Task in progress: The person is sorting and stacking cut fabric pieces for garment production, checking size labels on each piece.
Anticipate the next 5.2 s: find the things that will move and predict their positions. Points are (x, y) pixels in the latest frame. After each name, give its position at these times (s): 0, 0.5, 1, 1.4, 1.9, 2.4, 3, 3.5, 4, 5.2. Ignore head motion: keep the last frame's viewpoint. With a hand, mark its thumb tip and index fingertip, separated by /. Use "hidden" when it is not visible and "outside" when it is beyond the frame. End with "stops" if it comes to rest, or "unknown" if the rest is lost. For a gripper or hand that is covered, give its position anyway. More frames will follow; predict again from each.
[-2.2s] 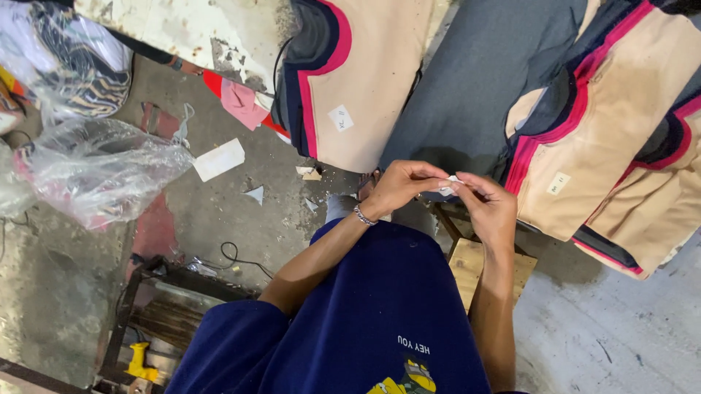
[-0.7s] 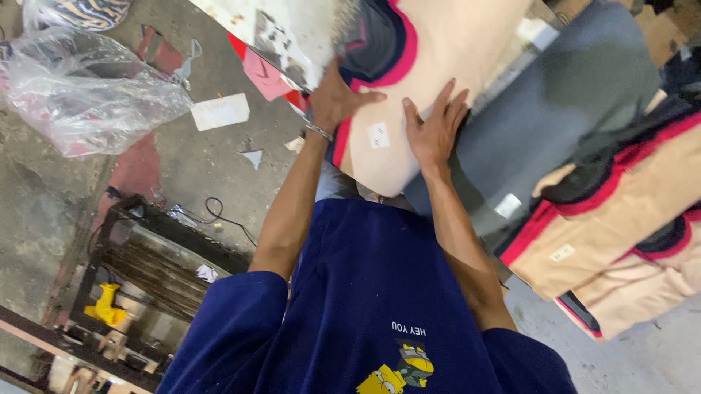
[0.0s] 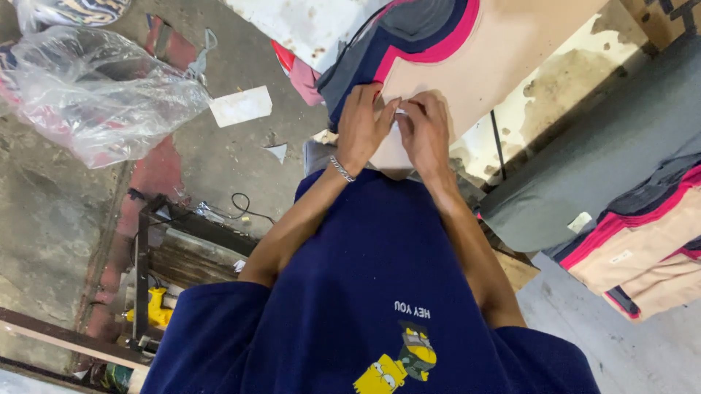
stack of beige, pink, navy and grey cut fabric: (460, 55) (450, 81) stops
small white size label: (399, 111) (399, 111) (399, 111) (405, 121) (413, 132) (395, 134) (401, 133) (401, 135) (402, 134) (411, 144)
left hand: (398, 101)/(382, 89) (393, 99)/(387, 100) (406, 115)/(398, 110) (406, 117)/(400, 114) (400, 108)/(394, 107) (400, 118)/(396, 108) (400, 119)/(399, 113) (401, 120)/(402, 110) (404, 120)/(402, 107) (412, 110)/(396, 124)
right hand: (398, 114)/(400, 105) (392, 118)/(399, 119) (408, 122)/(408, 121) (407, 124)/(405, 123) (420, 131)/(421, 124) (405, 125)/(407, 122) (412, 123)/(407, 124) (413, 125)/(411, 125) (418, 128)/(411, 130) (430, 131)/(423, 141)

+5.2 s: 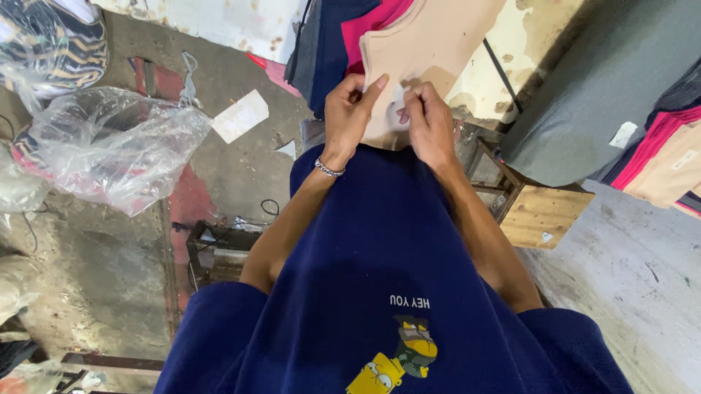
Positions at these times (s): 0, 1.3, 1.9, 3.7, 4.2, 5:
stack of beige, pink, navy and grey cut fabric: (405, 42) (405, 42) (392, 19) (413, 16) (536, 13) outside
small white size label: (396, 114) (429, 108) outside hidden hidden outside
left hand: (384, 79)/(372, 99) (370, 74)/(369, 83) (403, 46)/outside (467, 118)/(435, 109) (505, 178)/(518, 106) (344, 102)/(357, 68)
right hand: (412, 94)/(408, 107) (443, 109)/(433, 121) outside unknown

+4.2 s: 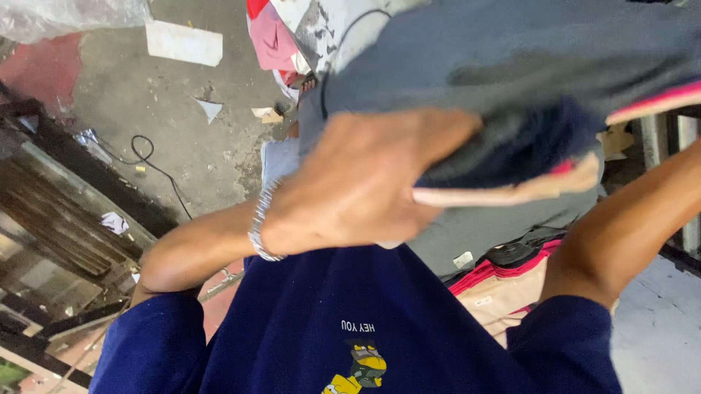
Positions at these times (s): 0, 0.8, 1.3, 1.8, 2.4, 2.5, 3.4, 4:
stack of beige, pink, navy and grey cut fabric: (504, 82) (371, 9) (384, 40) stops
small white size label: hidden outside (425, 78) (367, 112) (351, 104) (350, 105) (350, 92) (344, 93)
left hand: (422, 185)/(464, 131) (313, 83)/(344, 65) (361, 155)/(368, 148) (356, 121)/(354, 120) (340, 115)/(335, 87) (344, 109)/(335, 87) (344, 87)/(337, 86) (329, 84)/(317, 84)

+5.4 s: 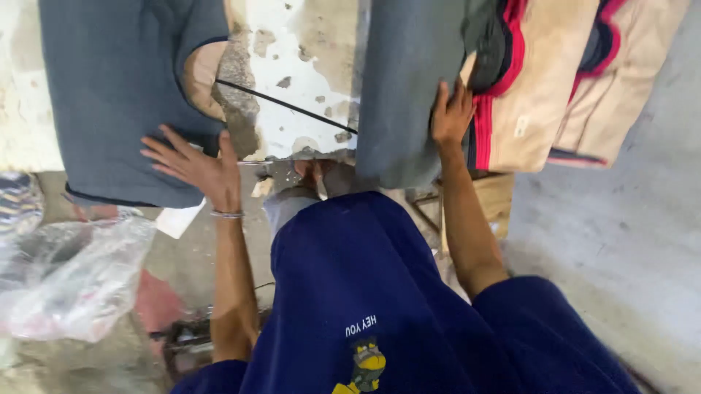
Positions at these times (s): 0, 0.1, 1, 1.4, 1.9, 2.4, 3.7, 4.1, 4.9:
stack of grey, navy and beige cut fabric: (411, 77) (411, 77) (333, 73) (288, 74) (302, 46) (371, 86) stops
small white size label: hidden hidden (350, 142) (322, 143) stops
left hand: (227, 133)/(167, 129) (270, 128)/(223, 113) (303, 112)/(276, 102) (260, 113)/(227, 102) (276, 112)/(248, 86) (523, 108)/(527, 95) (523, 115)/(525, 102) stops
right hand: (442, 88)/(459, 82) (443, 86)/(461, 81) (342, 71)/(343, 90) (302, 72)/(317, 81) (399, 101)/(396, 90) (532, 125)/(534, 118) (532, 134)/(536, 130) (531, 132)/(533, 130) (542, 129)/(536, 128)

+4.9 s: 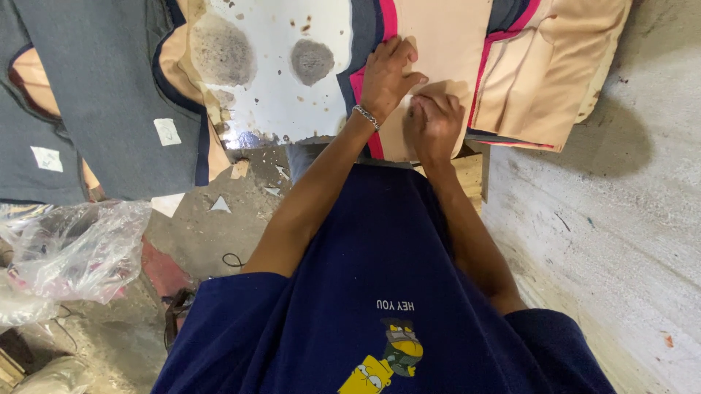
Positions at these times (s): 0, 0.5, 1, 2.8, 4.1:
stack of beige, pink, navy and grey cut fabric: (429, 55) (429, 55) (424, 53) (416, 20) (429, 20)
small white size label: (413, 103) (443, 88) (478, 71) outside (374, 13)
left hand: (423, 79)/(410, 62) (425, 78)/(412, 61) (400, 66)/(366, 59) (410, 102)/(405, 83) (408, 100)/(375, 86)
right hand: (418, 100)/(413, 100) (413, 157)/(409, 163) (490, 80)/(485, 81) outside (363, 6)/outside

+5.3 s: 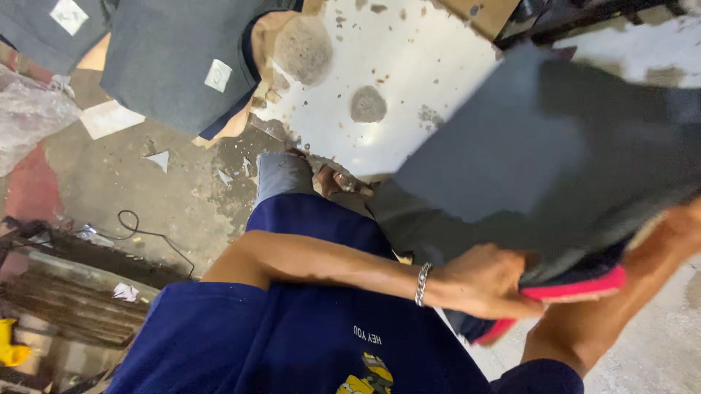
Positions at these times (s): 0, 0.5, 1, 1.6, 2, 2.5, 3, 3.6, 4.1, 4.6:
stack of beige, pink, navy and grey cut fabric: (548, 175) (450, 119) (376, 90) (388, 114) (388, 114) (385, 107) (396, 98) (338, 27) (326, 40) (326, 40)
wrinkled stack of beige, pink and dark cut fabric: (516, 193) (516, 193) (516, 193) (516, 193) (516, 193) (516, 193) (516, 193) (516, 193) (563, 194) (592, 202)
small white size label: hidden hidden (424, 28) (358, 191) (383, 166) (388, 157) (361, 138) (329, 115) (342, 117) (342, 117)
left hand: (538, 309)/(531, 282) (373, 161)/(371, 140) (335, 170)/(344, 129) (353, 175)/(363, 160) (371, 141)/(385, 128) (359, 115)/(335, 71) (372, 114)/(350, 89) (306, 69)/(274, 36) (502, 208)/(516, 177) (573, 159)/(541, 120)
right hand: (679, 175)/outside outside/(515, 8) (448, 41)/(448, 49) (374, 202)/(371, 199) (397, 173)/(395, 170) (395, 165)/(414, 160) (353, 147)/(389, 143) (552, 229)/(555, 236) (566, 203)/(560, 203) (505, 179)/(545, 188)

